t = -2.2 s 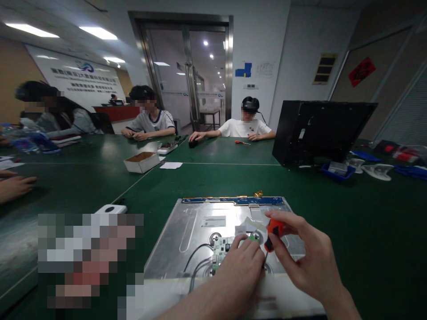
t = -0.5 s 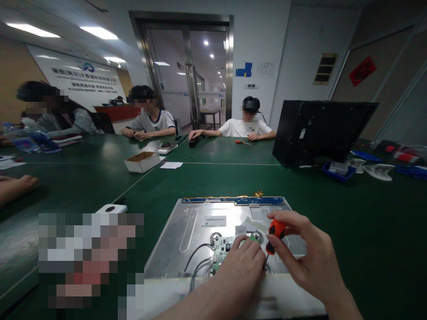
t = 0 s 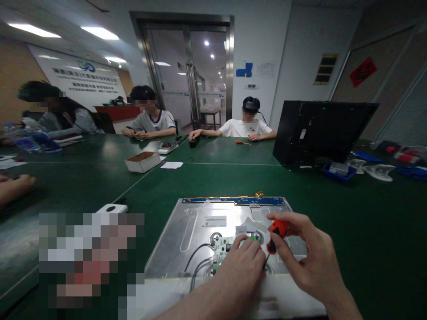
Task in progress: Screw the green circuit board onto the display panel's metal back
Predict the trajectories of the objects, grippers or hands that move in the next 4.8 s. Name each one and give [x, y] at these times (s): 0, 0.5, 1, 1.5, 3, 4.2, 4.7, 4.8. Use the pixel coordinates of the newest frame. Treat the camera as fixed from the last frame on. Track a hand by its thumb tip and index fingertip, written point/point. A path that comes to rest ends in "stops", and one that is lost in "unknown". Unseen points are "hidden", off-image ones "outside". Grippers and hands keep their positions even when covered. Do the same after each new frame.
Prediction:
orange and black screwdriver: [275, 238] [277, 239] [284, 234] [303, 229] [307, 237] [387, 252] [387, 248] [377, 239]
metal-backed display panel: [229, 251] [229, 251] [229, 251] [229, 251] [283, 251] [322, 233] [323, 232] [328, 233]
green circuit board: [230, 251] [230, 250] [230, 251] [251, 251] [342, 255] stops
left hand: [262, 271]/[264, 266] [262, 270]/[265, 267] [261, 271]/[265, 270] [261, 253]/[261, 245] [226, 303]/[233, 258] [301, 267]/[289, 237] [303, 268]/[291, 237] [310, 265]/[297, 235]
right hand: [276, 237]/[273, 220] [279, 237]/[275, 219] [287, 229]/[287, 214] [308, 219]/[299, 204] [297, 231]/[299, 235] [370, 250]/[369, 249] [373, 247]/[368, 247] unknown

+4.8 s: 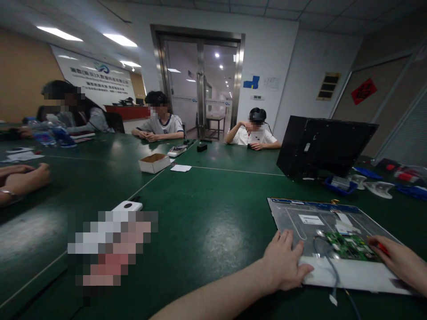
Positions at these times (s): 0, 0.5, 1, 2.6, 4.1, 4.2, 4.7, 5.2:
orange and black screwdriver: [377, 251] [354, 228] hidden [340, 234] [365, 239] [352, 245] [260, 296] [243, 295]
metal-backed display panel: [332, 240] [347, 235] [349, 235] [363, 239] [388, 228] [378, 232] [312, 253] [264, 259]
left hand: [315, 270]/[302, 242] [338, 257]/[322, 236] [336, 258]/[307, 229] [338, 274]/[324, 242] outside/[329, 308] [334, 304]/[317, 284] [274, 233]/[264, 218] [235, 246]/[232, 222]

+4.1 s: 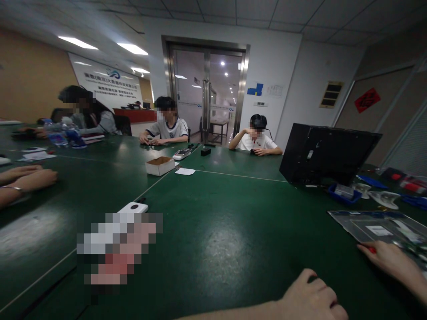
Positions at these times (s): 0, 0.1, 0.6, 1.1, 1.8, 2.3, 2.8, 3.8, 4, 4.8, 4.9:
orange and black screwdriver: [371, 250] [357, 256] [262, 302] [246, 300] [264, 276] [273, 263] [274, 263] [270, 245] [265, 238] [243, 256] hidden
metal-backed display panel: [395, 240] [385, 243] [316, 262] [267, 265] [233, 264] stops
green circuit board: [417, 251] [417, 251] [417, 251] [417, 251] [417, 251] [417, 251] [417, 251] [417, 251] [417, 251] [235, 271] [234, 270]
left hand: outside [338, 316]/[321, 294] [277, 239]/[267, 224] [238, 251]/[235, 227] [205, 234]/[207, 220] [198, 267]/[200, 267] [195, 267]/[198, 268] [218, 238]/[220, 242] [220, 241]/[222, 242] [212, 232]/[214, 232] [212, 233]/[215, 232]
right hand: [359, 243]/[359, 247] [343, 251]/[340, 253] [257, 314]/[244, 291] [231, 304]/[222, 282] [283, 260]/[279, 245] [266, 265]/[260, 267] [268, 267]/[264, 270] [264, 244]/[260, 248] [259, 238]/[256, 242] [235, 263]/[233, 253] [237, 291]/[235, 269]

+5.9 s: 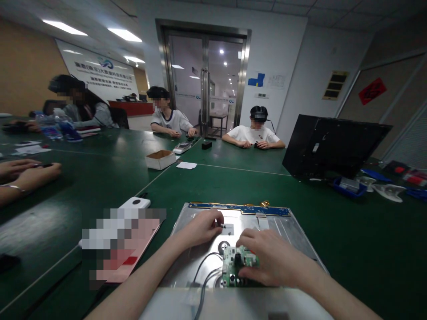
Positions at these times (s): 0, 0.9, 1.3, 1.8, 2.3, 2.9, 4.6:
orange and black screwdriver: hidden [259, 240] [259, 262] [264, 275] [266, 260] [296, 236] [257, 203]
green circuit board: [243, 266] [243, 242] [245, 264] [245, 267] stops
left hand: [219, 229]/[221, 228] [219, 229]/[221, 228] [220, 229]/[221, 229] [220, 229]/[221, 229] [220, 229]/[222, 229] [218, 228]/[223, 230] [229, 250]/[228, 251]
right hand: [241, 275]/[237, 253] [253, 239]/[249, 240] [255, 280]/[252, 265] [260, 292]/[256, 286] [254, 288]/[243, 254] [273, 228]/[262, 219] [269, 190]/[263, 201]

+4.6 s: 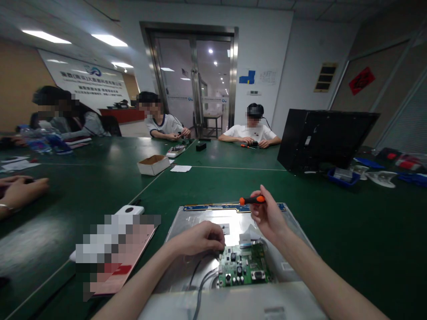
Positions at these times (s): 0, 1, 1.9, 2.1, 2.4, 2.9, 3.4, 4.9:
orange and black screwdriver: [248, 201] [244, 220] [243, 220] [243, 217] [245, 213] [245, 210] [241, 205] [238, 217]
right hand: [259, 187]/[254, 199] [254, 200]/[250, 214] [252, 201]/[249, 214] [254, 200]/[250, 211] [256, 197]/[250, 209] [252, 201]/[250, 206] [243, 194]/[247, 189] [234, 217]/[239, 202]

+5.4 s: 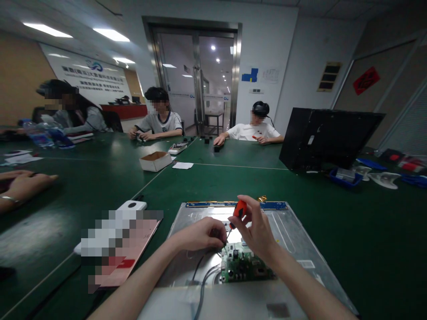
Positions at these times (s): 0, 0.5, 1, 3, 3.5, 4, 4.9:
orange and black screwdriver: [238, 214] [223, 216] [227, 218] hidden hidden [254, 216] hidden
right hand: [232, 216]/[236, 199] [220, 219]/[217, 215] [228, 220]/[223, 216] outside/[312, 319] unknown

